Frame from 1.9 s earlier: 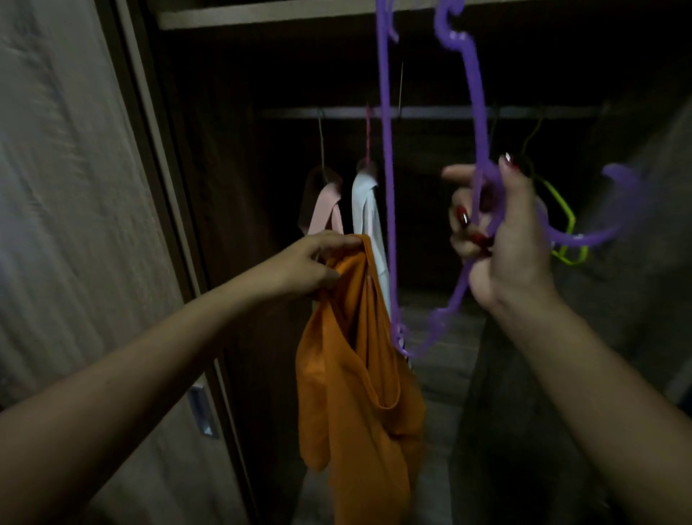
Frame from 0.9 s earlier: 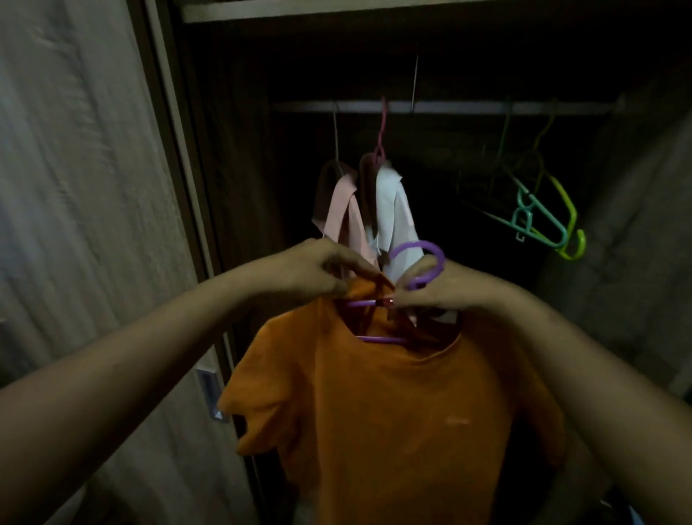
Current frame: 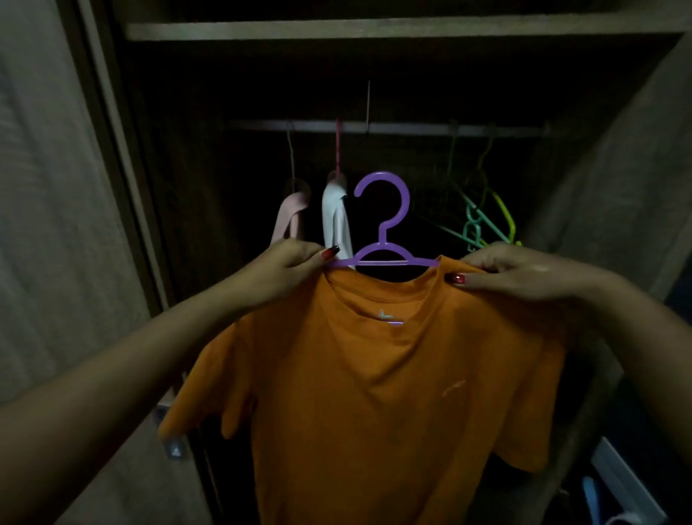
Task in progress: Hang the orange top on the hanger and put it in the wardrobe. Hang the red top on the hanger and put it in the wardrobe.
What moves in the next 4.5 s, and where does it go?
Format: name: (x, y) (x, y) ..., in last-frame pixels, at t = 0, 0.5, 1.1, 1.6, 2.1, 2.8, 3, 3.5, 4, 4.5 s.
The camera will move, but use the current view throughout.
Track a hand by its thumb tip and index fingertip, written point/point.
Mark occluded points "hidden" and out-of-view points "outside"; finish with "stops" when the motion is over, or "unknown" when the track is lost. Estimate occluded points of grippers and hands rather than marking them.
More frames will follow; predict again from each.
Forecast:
orange T-shirt: (373, 401) (484, 388) (424, 292) (397, 304) (404, 365) stops
purple plastic hanger: (383, 251) (456, 235) (426, 145) (409, 153) hidden hidden hidden hidden hidden hidden
white top with dark stripes: (336, 222) (331, 226) (314, 301) (327, 313) (352, 325) stops
left hand: (333, 251)/(327, 279) (334, 257)/(325, 262) (302, 241)/(302, 228) (301, 254)/(305, 226) (223, 344)/(243, 332) outside outside outside outside outside
right hand: (458, 276)/(448, 297) (557, 264)/(543, 275) (438, 164)/(435, 174) (407, 198)/(407, 206) (285, 261)/(269, 255) outside outside outside outside outside

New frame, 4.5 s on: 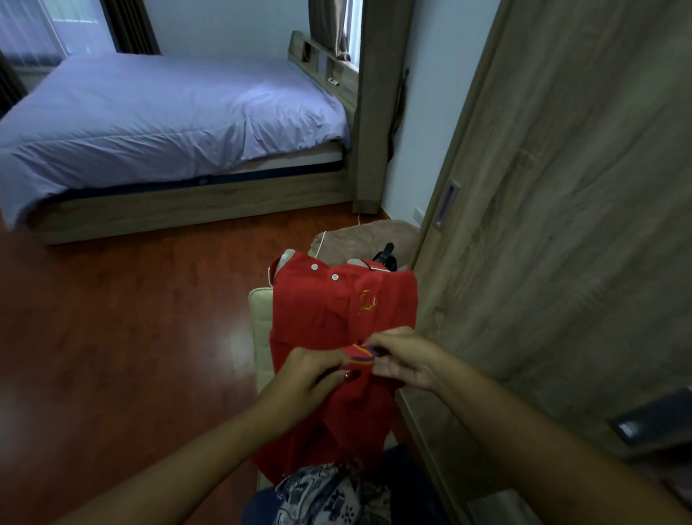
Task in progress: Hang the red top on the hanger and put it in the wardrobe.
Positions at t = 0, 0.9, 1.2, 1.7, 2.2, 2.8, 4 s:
left hand: (351, 370)/(361, 367) outside outside unknown
right hand: (360, 343)/(364, 346) outside unknown

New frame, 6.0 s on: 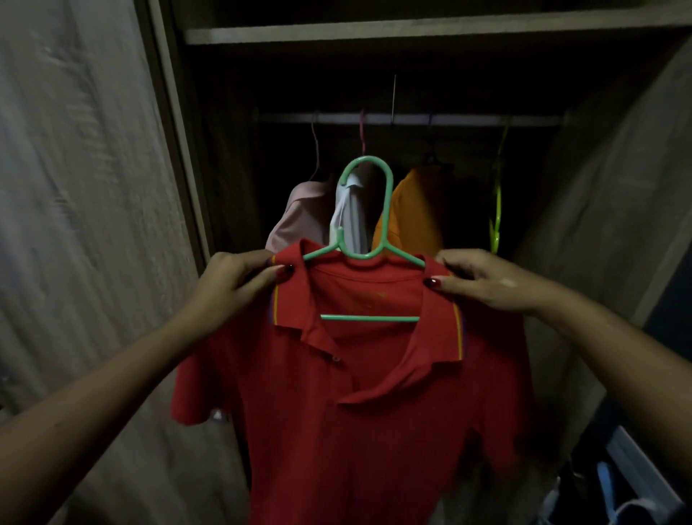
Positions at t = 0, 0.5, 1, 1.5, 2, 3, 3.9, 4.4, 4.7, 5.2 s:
red polo with yellow and navy collar trim: (357, 401) (453, 348) (550, 296) (451, 294) hidden hidden hidden hidden hidden (530, 313)
mint green plastic hanger: (364, 254) (427, 209) (486, 168) (468, 152) hidden hidden hidden hidden hidden (469, 158)
red polo with gold deer logo: hidden hidden hidden hidden outside outside outside outside outside (357, 373)
left hand: (286, 268)/(279, 282) (394, 226)/(393, 215) (389, 242)/(383, 215) (375, 251)/(372, 221) (239, 269)/(243, 247) outside outside outside outside (287, 253)/(283, 239)

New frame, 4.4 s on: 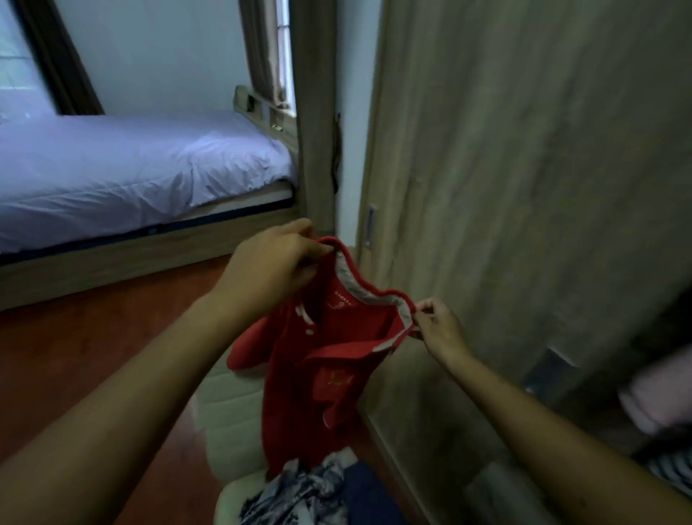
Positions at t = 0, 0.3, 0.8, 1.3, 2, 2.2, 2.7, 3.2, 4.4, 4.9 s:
red polo with gold deer logo: (319, 357) (626, 471) hidden hidden hidden hidden hidden outside hidden outside
left hand: (317, 265)/(335, 250) (492, 270)/(490, 254) outside outside outside outside outside outside outside outside
right hand: (410, 309)/(412, 314) outside unknown

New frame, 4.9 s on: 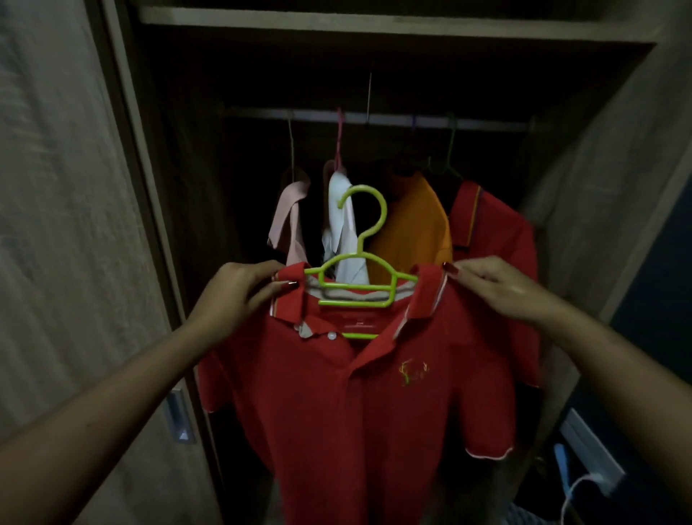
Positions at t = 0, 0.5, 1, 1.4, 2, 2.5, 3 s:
red polo with yellow and navy collar trim: (497, 249) (497, 249) (543, 210) (479, 226) (423, 307) (420, 266) (449, 278)
mint green plastic hanger: (446, 165) (446, 165) (481, 156) (442, 162) (392, 161) stops
red polo with gold deer logo: (357, 401) (369, 401) (552, 406) (613, 427) (559, 323) (474, 296) (475, 297)
lime green plastic hanger: (357, 281) (381, 274) (561, 267) (594, 279) (550, 152) (487, 164) (482, 162)
left hand: (291, 283)/(297, 278) (314, 266)/(317, 265) (509, 213)/(529, 197) (469, 222)/(484, 215) (373, 238)/(391, 236) (387, 215)/(402, 213) (391, 227)/(405, 223)
right hand: (448, 267)/(439, 285) (457, 293)/(439, 297) outside/(647, 288) outside/(683, 305) (589, 134)/(593, 141) (495, 186)/(494, 189) (492, 189)/(494, 192)

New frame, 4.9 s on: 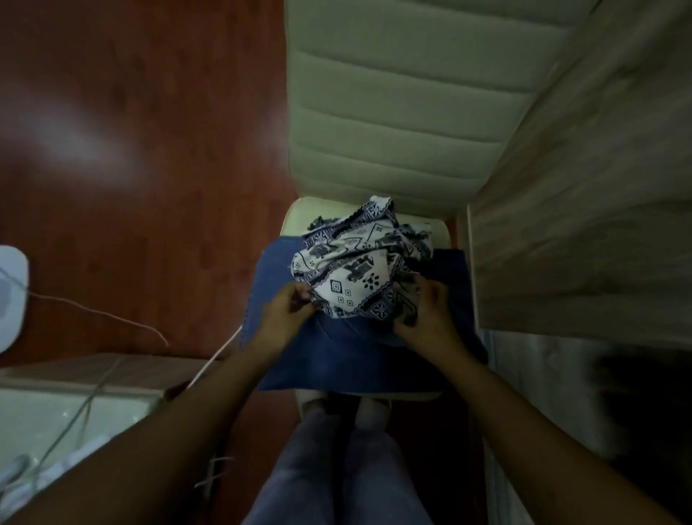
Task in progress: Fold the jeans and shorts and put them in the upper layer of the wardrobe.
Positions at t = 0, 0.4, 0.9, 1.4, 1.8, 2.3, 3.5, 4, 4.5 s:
black and white patterned shorts: (360, 263) (366, 255) (369, 215) (360, 227) stops
blue denim jeans: (357, 344) (357, 344) (357, 344) (366, 321) (367, 327) (332, 298) (413, 338) (351, 327) (349, 327)
left hand: (311, 307)/(310, 299) (352, 319)/(335, 276) (344, 256)/(335, 211) (323, 284)/(322, 298) (319, 272)/(325, 321) (261, 309)/(270, 282) (295, 331)/(293, 323) (286, 302)/(271, 288) (315, 316)/(304, 327)
right hand: (396, 323)/(413, 277) (406, 292)/(416, 280) (408, 233)/(418, 223) (397, 299)/(399, 293) (335, 390)/(322, 375) (329, 356)/(320, 333) (512, 319)/(520, 317) (319, 305)/(332, 296) (342, 306)/(331, 288)

